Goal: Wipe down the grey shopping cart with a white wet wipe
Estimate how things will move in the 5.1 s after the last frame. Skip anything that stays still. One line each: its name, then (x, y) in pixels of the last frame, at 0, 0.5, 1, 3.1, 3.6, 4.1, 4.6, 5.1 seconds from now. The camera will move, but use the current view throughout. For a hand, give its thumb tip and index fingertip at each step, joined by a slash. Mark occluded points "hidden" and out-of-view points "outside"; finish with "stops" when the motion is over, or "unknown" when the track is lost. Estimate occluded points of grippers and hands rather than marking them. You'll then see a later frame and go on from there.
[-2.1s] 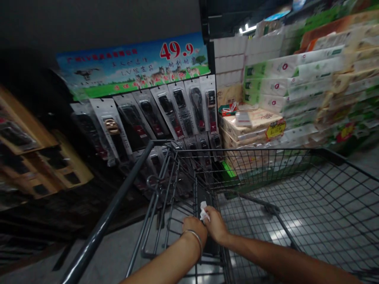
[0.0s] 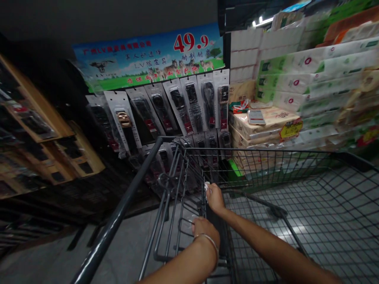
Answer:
white wet wipe: (207, 187) (210, 190) (215, 205) (268, 225) (244, 203) (234, 207) (236, 204) (232, 205)
grey shopping cart's folding child seat: (214, 222) (212, 218) (214, 221) hidden (210, 214) (209, 220) (211, 230) (213, 236)
right hand: (209, 190)/(203, 186) (214, 192)/(208, 191) (215, 204)/(209, 203) (267, 222)/(264, 227) (252, 206)/(245, 207) (241, 211)/(236, 214) (240, 206)/(237, 209) (239, 209)/(235, 212)

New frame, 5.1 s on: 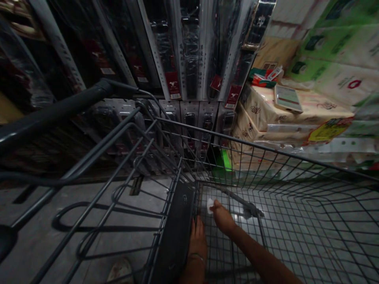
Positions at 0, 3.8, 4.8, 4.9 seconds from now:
white wet wipe: (210, 205) (216, 203) (230, 221) (229, 215)
left hand: (202, 237)/(205, 224) (194, 217)/(192, 208) stops
right hand: (216, 212)/(210, 214) (218, 210)/(214, 210) (229, 218)/(229, 220) (230, 212)/(229, 213)

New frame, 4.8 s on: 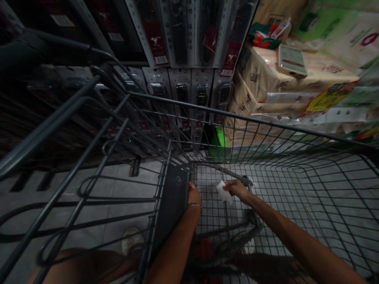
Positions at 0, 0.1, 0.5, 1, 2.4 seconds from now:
white wet wipe: (223, 191) (223, 187) (219, 181) (222, 194) (240, 169)
right hand: (223, 188)/(223, 190) (224, 184)/(223, 185) (226, 189)/(220, 187) (227, 199)/(220, 198) (238, 176)/(236, 173)

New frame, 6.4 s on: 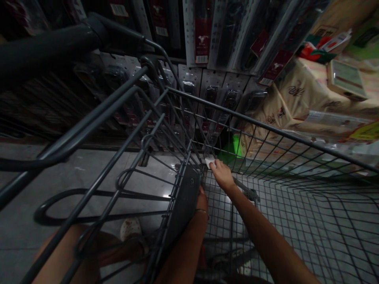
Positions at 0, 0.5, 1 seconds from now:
white wet wipe: (210, 162) (216, 171) (213, 166)
right hand: (214, 167)/(210, 165) (219, 181)/(214, 177) (213, 167)/(216, 166)

